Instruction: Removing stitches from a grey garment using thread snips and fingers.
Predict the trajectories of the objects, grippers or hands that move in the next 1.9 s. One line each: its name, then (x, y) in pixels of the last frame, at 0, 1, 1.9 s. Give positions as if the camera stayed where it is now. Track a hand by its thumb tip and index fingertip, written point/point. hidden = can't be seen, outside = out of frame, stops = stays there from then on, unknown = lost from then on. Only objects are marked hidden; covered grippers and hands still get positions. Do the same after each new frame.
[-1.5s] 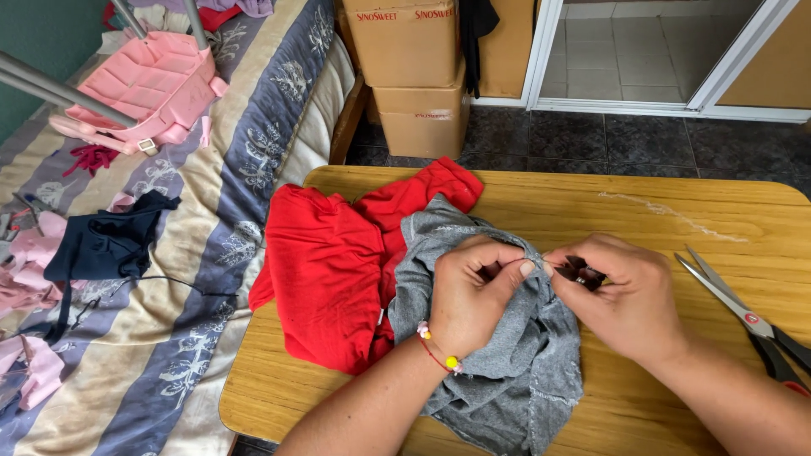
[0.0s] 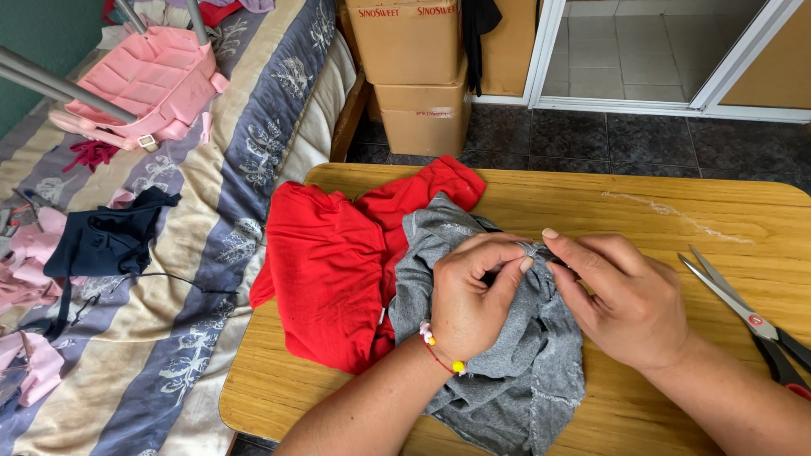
small dark thread snips: (558, 261) (583, 264) (588, 258)
left hand: (529, 256)/(531, 255) (535, 267)/(540, 263) (541, 271)/(543, 270)
right hand: (556, 263)/(552, 235) (554, 268)/(558, 266) (559, 260)/(559, 263)

